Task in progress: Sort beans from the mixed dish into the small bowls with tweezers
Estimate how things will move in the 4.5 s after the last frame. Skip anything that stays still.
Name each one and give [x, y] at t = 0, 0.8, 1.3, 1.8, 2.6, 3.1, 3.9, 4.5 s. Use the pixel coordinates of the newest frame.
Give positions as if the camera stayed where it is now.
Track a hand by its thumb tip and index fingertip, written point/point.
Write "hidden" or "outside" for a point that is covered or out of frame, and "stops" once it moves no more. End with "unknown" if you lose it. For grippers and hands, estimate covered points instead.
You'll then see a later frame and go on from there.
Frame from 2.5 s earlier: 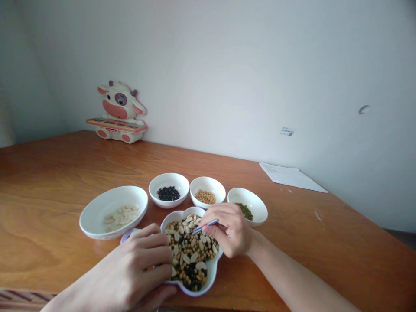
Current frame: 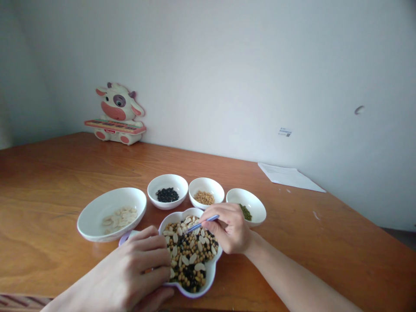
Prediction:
light purple tweezers: [202, 224] [202, 227] [200, 230] [201, 228] [210, 219] [199, 231] [205, 221] [198, 232]
right hand: [205, 220]/[202, 227] [204, 226]/[201, 230] [200, 230]/[197, 236] [203, 226]/[199, 231] [212, 216]/[209, 222] [199, 229]/[197, 234] [206, 219]/[204, 226] [198, 230]/[195, 235]

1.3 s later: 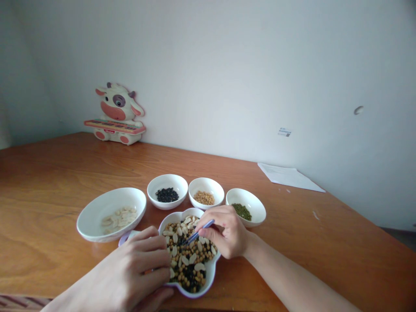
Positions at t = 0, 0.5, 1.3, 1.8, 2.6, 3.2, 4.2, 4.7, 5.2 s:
light purple tweezers: [200, 231] [201, 228] [210, 219] [199, 232] [204, 222] [197, 232] [257, 185] [238, 199] [233, 206]
right hand: [200, 231]/[196, 236] [202, 226]/[199, 232] [212, 216]/[209, 222] [199, 229]/[197, 234] [206, 219]/[203, 226] [197, 231]/[195, 236] [258, 181]/[256, 187] [236, 196]/[241, 207] [234, 202]/[233, 212]

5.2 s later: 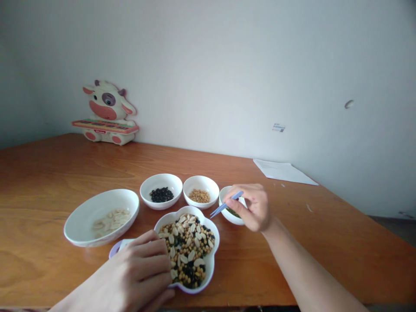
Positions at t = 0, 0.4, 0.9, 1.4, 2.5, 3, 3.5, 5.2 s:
light purple tweezers: [226, 204] [202, 222] [206, 225] [204, 227] [205, 228] [243, 184] [217, 211] [245, 182]
right hand: [227, 200]/[226, 209] [204, 220]/[203, 228] [205, 223]/[206, 232] [203, 224]/[204, 232] [202, 223]/[205, 234] [243, 181]/[241, 188] [219, 207]/[218, 216] [246, 177]/[244, 184]

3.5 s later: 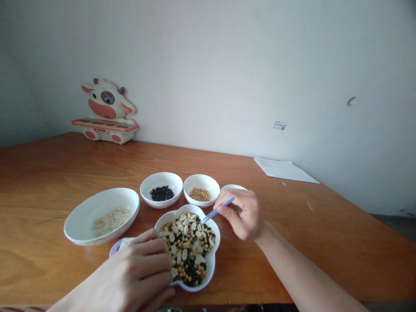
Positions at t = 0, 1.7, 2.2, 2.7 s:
light purple tweezers: [217, 210] [246, 180] [207, 218] [205, 221]
right hand: [220, 206]/[218, 215] [246, 176]/[245, 183] [207, 214]/[208, 224] [205, 217]/[206, 227]

